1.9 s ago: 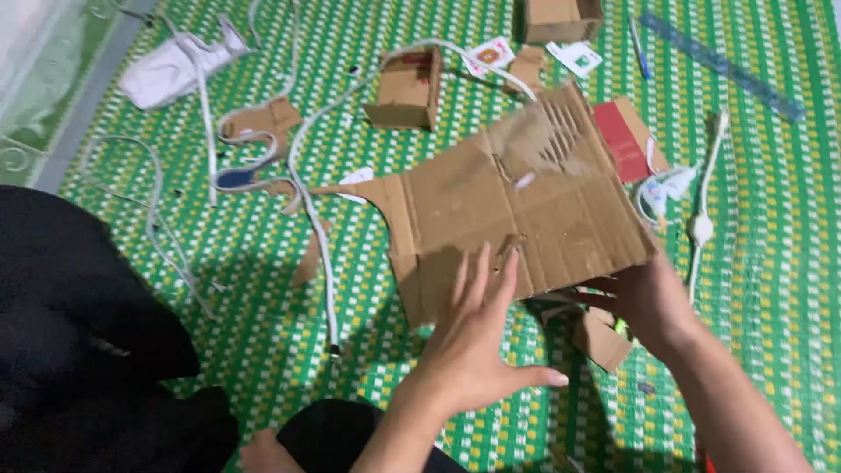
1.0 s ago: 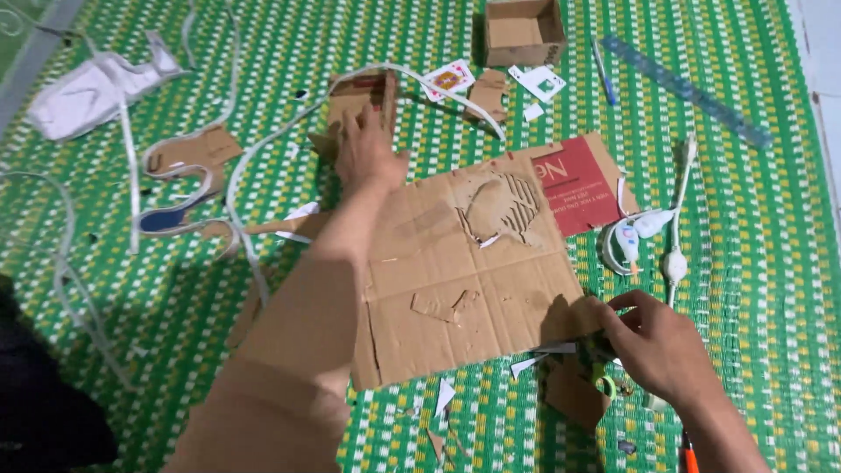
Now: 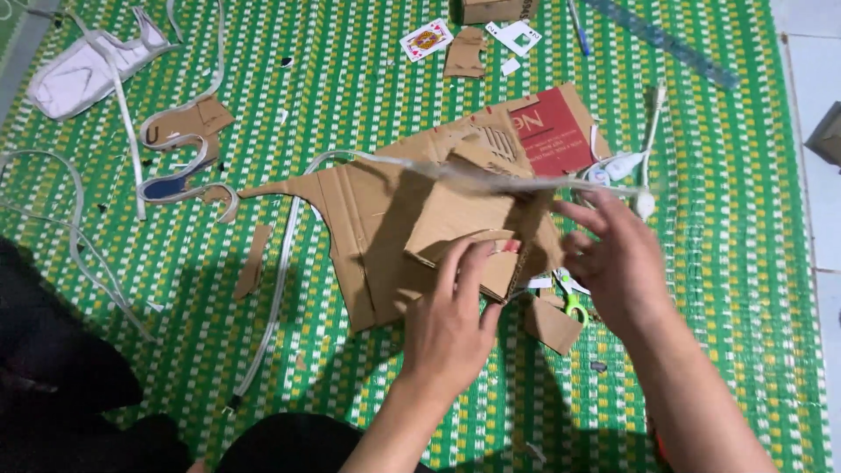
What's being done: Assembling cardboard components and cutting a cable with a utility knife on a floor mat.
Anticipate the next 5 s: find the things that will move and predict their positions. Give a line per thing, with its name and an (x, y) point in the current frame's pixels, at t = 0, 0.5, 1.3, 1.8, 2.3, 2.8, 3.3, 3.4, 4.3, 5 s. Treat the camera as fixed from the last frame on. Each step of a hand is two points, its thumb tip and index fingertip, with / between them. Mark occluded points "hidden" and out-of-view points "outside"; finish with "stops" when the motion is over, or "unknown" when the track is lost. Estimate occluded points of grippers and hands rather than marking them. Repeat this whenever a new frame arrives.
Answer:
cardboard model with curved steps: (476, 223) (463, 211) (553, 275) (537, 329) (479, 290) (508, 288) (507, 298) (503, 306) (481, 310) (511, 272)
white strip cable with black two-pin end: (322, 158) (345, 161) stops
left hand: (491, 311)/(488, 245) (496, 296)/(476, 229) (448, 274)/(484, 253) (498, 377)/(526, 314) (439, 355)/(419, 254) (484, 367)/(495, 281) (475, 319)/(490, 239) (460, 280)/(490, 243) (474, 264)/(428, 247) (445, 227)/(431, 225)
right hand: (608, 198)/(586, 193) (554, 251)/(543, 245) (591, 231)/(564, 241) (535, 268)/(526, 298) (566, 290)/(529, 252) (555, 305)/(523, 262) (547, 315)/(520, 277) (547, 317)/(527, 280) (523, 291)/(527, 264) (531, 242)/(569, 239)

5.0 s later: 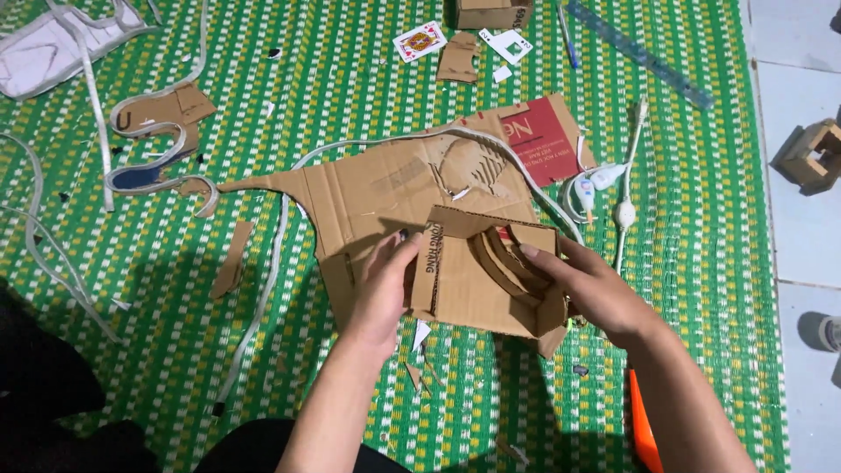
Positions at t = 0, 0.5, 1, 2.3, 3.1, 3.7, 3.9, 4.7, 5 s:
large flat cardboard sheet: (420, 197) (420, 197) (420, 197) (420, 197) (399, 225) (381, 230) stops
cardboard model with curved steps: (489, 276) (523, 271) (509, 290) (362, 89) stops
white strip cable with black two-pin end: (322, 150) (322, 150) (322, 150) (331, 154) (60, 130) (316, 278) (337, 252) (366, 212) (363, 196)
orange utility knife: (641, 420) (641, 420) (641, 420) (641, 420) (641, 420) (641, 420) (641, 420) (546, 313) (464, 328)
left hand: (423, 230)/(408, 228) (401, 235)/(400, 226) (457, 279)/(428, 251) (283, 263)/(275, 270) (33, 116)/(24, 115) (425, 298)/(429, 313) (422, 284)/(431, 293) (441, 250)/(455, 255) (423, 234)/(438, 243)
right hand: (508, 245)/(543, 243) (574, 247)/(573, 246) (553, 263)/(544, 254) (545, 276)/(557, 277) (513, 305)/(507, 288) (551, 312)/(555, 306) (642, 345)/(674, 349) (538, 290)/(526, 297) (436, 398)/(433, 369)

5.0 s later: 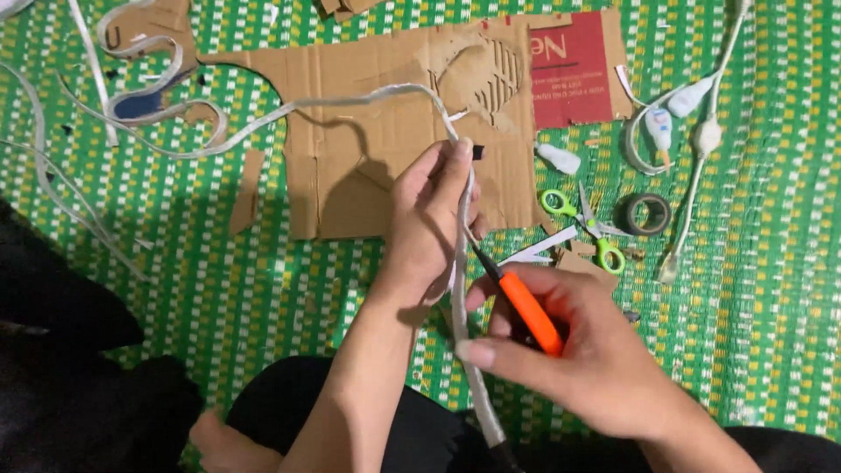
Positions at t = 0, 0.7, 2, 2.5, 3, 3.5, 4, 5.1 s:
white strip cable with black two-pin end: (381, 93) (410, 95) (464, 89) (487, 104) (492, 106) (479, 103) (480, 101) (461, 102)
orange utility knife: (523, 305) (536, 270) (521, 352) (515, 322) (502, 321) (488, 331) (512, 309) (507, 325)
left hand: (462, 149)/(481, 158) (506, 189)/(523, 224) (468, 192)/(456, 246) (475, 176)/(499, 221) (482, 183)/(496, 225) (475, 181)/(481, 226) (470, 174)/(508, 175) (445, 170)/(453, 213)
right hand: (476, 355)/(473, 318) (497, 279)/(496, 303) (515, 341)/(496, 373) (510, 334)/(514, 375) (502, 335)/(505, 375) (481, 341)/(489, 374) (496, 355)/(492, 348) (508, 320)/(511, 374)

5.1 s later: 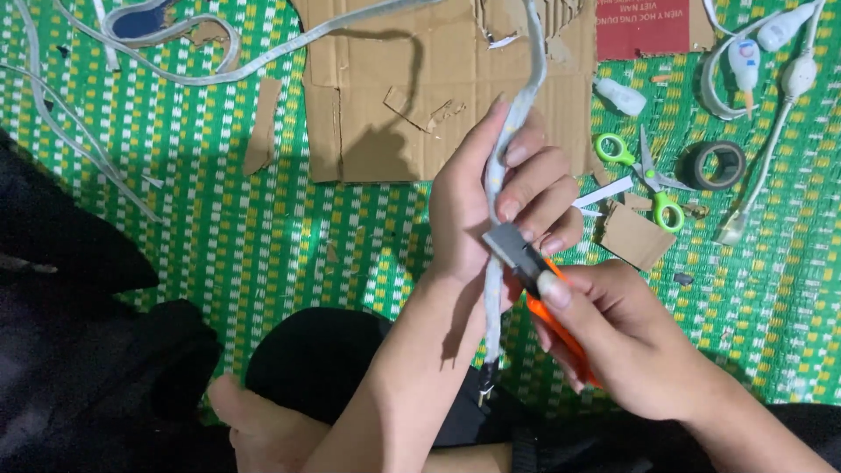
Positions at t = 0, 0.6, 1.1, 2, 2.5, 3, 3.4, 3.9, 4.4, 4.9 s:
white strip cable with black two-pin end: (531, 11) (504, 7) outside (448, 20) (490, 12) (512, 20) (515, 28) (455, 33) (458, 37) (449, 15)
orange utility knife: (547, 292) (536, 295) (574, 265) (562, 281) (542, 292) (530, 289) (524, 299) (490, 339) (554, 322) (619, 249)
left hand: (498, 106)/(505, 161) (502, 117)/(500, 170) (496, 104)/(507, 150) (505, 119)/(521, 120) (491, 86)/(523, 97) (468, 71)/(528, 98) (497, 80)/(511, 143) (509, 95)/(519, 143) (463, 70)/(507, 127) (573, 103)/(570, 186)
right hand: (551, 288)/(548, 345) (521, 313)/(538, 349) (552, 305)/(532, 286) (523, 337)/(513, 314) (543, 286)/(539, 344) (534, 297)/(524, 343) (522, 309)/(527, 355) (492, 358)/(484, 369) (531, 358)/(543, 350) (559, 263)/(586, 281)

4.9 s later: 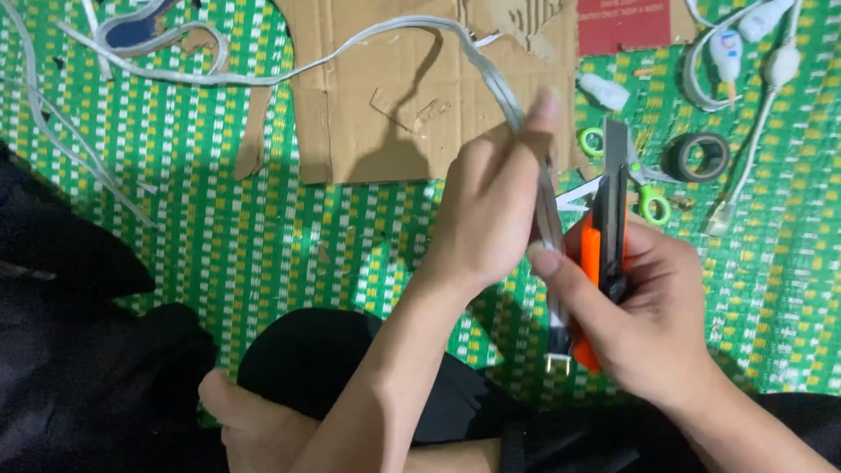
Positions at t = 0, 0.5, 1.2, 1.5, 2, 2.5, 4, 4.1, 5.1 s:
white strip cable with black two-pin end: (420, 21) outside (423, 2) outside outside (443, 19) (421, 25) (459, 6) outside
orange utility knife: (605, 250) (573, 282) (550, 285) (538, 284) (524, 285) (511, 294) (507, 273) (520, 272) (543, 259)
left hand: (544, 106)/(550, 189) (509, 89)/(520, 184) (514, 100)/(523, 178) (508, 101)/(517, 185) (502, 106)/(501, 184) (465, 99)/(469, 165) (474, 80)/(495, 148) (480, 81)/(499, 150) (499, 90)/(490, 175)
right hand: (545, 265)/(572, 283) (568, 274)/(536, 272) (536, 283)/(528, 315) (527, 287)/(528, 323) (511, 297)/(506, 325) (603, 353)/(607, 330) (701, 451)/(708, 437) (704, 444)/(711, 431) (547, 273)/(530, 255)

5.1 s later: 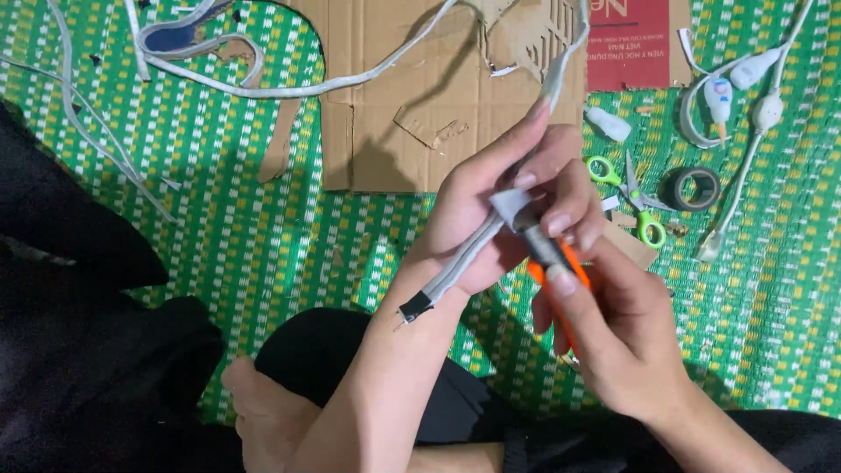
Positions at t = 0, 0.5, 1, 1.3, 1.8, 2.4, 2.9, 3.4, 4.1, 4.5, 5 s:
white strip cable with black two-pin end: (447, 7) (449, 18) (503, 4) (510, 8) (497, 4) (495, 27) (490, 28) (478, 34) (492, 9) (522, 0) outside
orange utility knife: (552, 269) (545, 276) (536, 281) (531, 285) (527, 283) (522, 291) (512, 288) (508, 286) (602, 250) (594, 248) (578, 261)
left hand: (534, 110)/(519, 185) (548, 103)/(529, 183) (547, 109)/(526, 186) (548, 115)/(524, 189) (539, 108)/(518, 180) (528, 101)/(520, 177) (518, 90)/(512, 175) (508, 90)/(523, 181) (541, 116)/(572, 173) (550, 126)/(559, 178) (580, 151)/(618, 193)
right hand: (556, 282)/(540, 265) (535, 278)/(534, 334) (531, 281)/(523, 324) (528, 283)/(518, 331) (520, 287)/(522, 337) (518, 289)/(516, 343) (506, 292)/(514, 341) (500, 300)/(510, 342) (540, 269)/(559, 286) (587, 241)/(547, 258) (568, 257)/(546, 263)

